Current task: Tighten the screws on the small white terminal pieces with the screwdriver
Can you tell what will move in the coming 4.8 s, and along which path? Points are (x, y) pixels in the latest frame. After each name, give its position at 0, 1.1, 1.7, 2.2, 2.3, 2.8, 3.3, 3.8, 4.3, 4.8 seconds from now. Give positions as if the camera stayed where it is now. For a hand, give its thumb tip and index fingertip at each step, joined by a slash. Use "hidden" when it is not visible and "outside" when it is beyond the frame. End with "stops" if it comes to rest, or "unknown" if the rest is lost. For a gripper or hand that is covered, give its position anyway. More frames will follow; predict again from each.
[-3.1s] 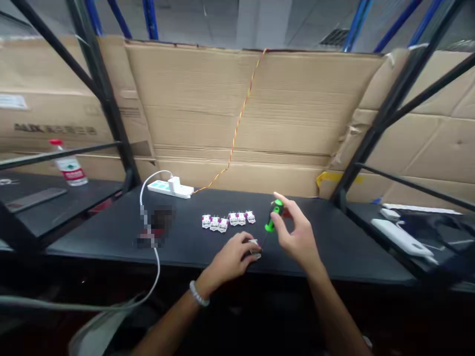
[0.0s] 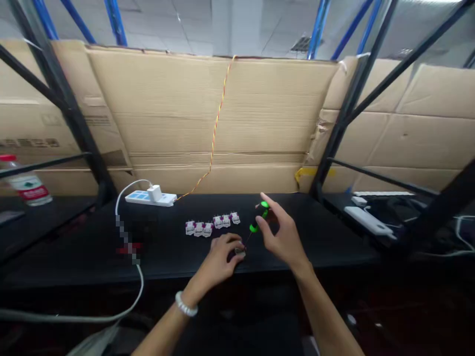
green and black screwdriver: (257, 221) (297, 217) (265, 225) (259, 228) stops
left hand: (242, 254)/(246, 253) (250, 238)/(249, 240) (238, 260)/(246, 247) stops
right hand: (259, 217)/(259, 194) (300, 212)/(306, 194) (267, 217)/(271, 202) (260, 221)/(264, 205) (259, 221)/(264, 206) (258, 223)/(263, 206) (258, 223)/(263, 206) (257, 223)/(263, 207) (256, 224)/(264, 209) (260, 223)/(264, 207)

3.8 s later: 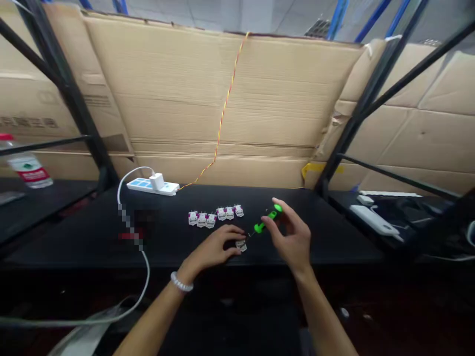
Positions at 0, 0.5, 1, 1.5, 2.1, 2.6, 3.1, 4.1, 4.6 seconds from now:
green and black screwdriver: (264, 222) (265, 224) (265, 222) (254, 221) (249, 218) stops
right hand: (264, 217)/(270, 200) (263, 218)/(272, 203) (267, 217)/(273, 201) (260, 221)/(257, 198) (249, 212)/(246, 194) (253, 208)/(251, 195) (256, 206)/(249, 187) (256, 206)/(246, 190) (251, 207)/(248, 194)

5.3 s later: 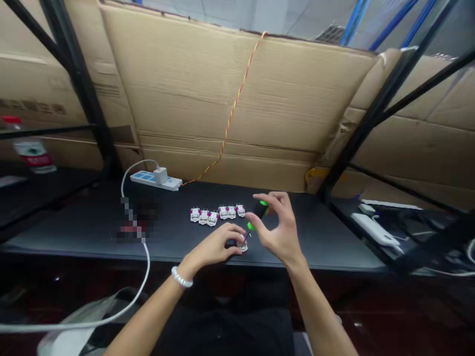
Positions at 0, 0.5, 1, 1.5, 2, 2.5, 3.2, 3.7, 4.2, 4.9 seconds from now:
green and black screwdriver: (255, 219) (255, 214) (257, 218) (257, 215) (256, 216) (256, 216) (258, 216) (259, 216) (268, 216) (280, 216)
right hand: (254, 211)/(253, 196) (261, 208)/(255, 190) (255, 209)/(257, 195) (261, 209)/(257, 188) (259, 211)/(257, 190) (262, 210)/(256, 191) (261, 210)/(259, 190) (265, 212)/(263, 189) (270, 212)/(275, 191) (282, 212)/(289, 198)

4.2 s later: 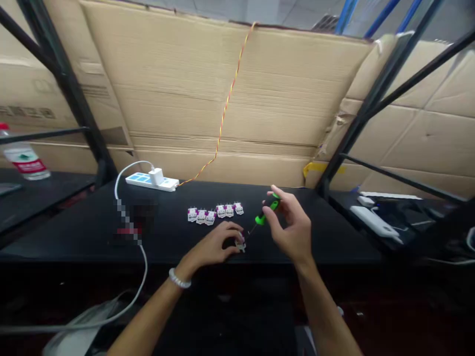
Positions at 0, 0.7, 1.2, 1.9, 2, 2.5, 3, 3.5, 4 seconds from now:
green and black screwdriver: (264, 214) (276, 213) (281, 212) (301, 211) (303, 210) (313, 211) (320, 209) (314, 212) (275, 218)
small white terminal piece: (240, 245) (239, 246) (247, 242) (257, 233) (258, 232) (264, 227) stops
small white terminal piece: (238, 208) (238, 208) (238, 208) (238, 208) (238, 208) (238, 208) (240, 215) (242, 223) (243, 244)
left hand: (240, 250)/(243, 248) (244, 250)/(252, 242) (246, 248)/(255, 243) (251, 240)/(254, 239) (253, 238)/(254, 239) (266, 231)/(267, 231) (256, 217)/(259, 210) (239, 227)/(245, 223) (242, 251)/(247, 239)
right hand: (266, 209)/(270, 188) (278, 208)/(285, 193) (283, 208)/(290, 194) (304, 205)/(314, 190) (306, 204)/(316, 190) (317, 204)/(329, 190) (325, 203)/(338, 190) (324, 203)/(331, 190) (276, 212)/(281, 197)

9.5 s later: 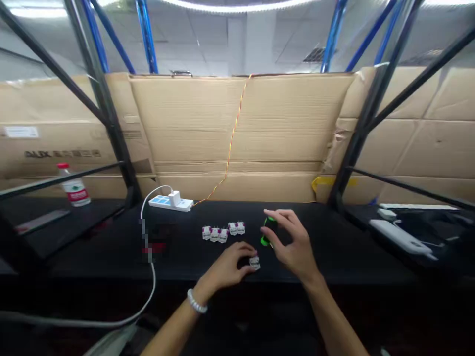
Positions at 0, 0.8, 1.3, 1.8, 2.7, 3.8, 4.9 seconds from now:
right hand: (267, 227)/(264, 210) (268, 226)/(262, 213) (271, 223)/(267, 210) (268, 224)/(264, 208) (269, 223)/(264, 210) (266, 224)/(268, 210) (273, 226)/(274, 204)

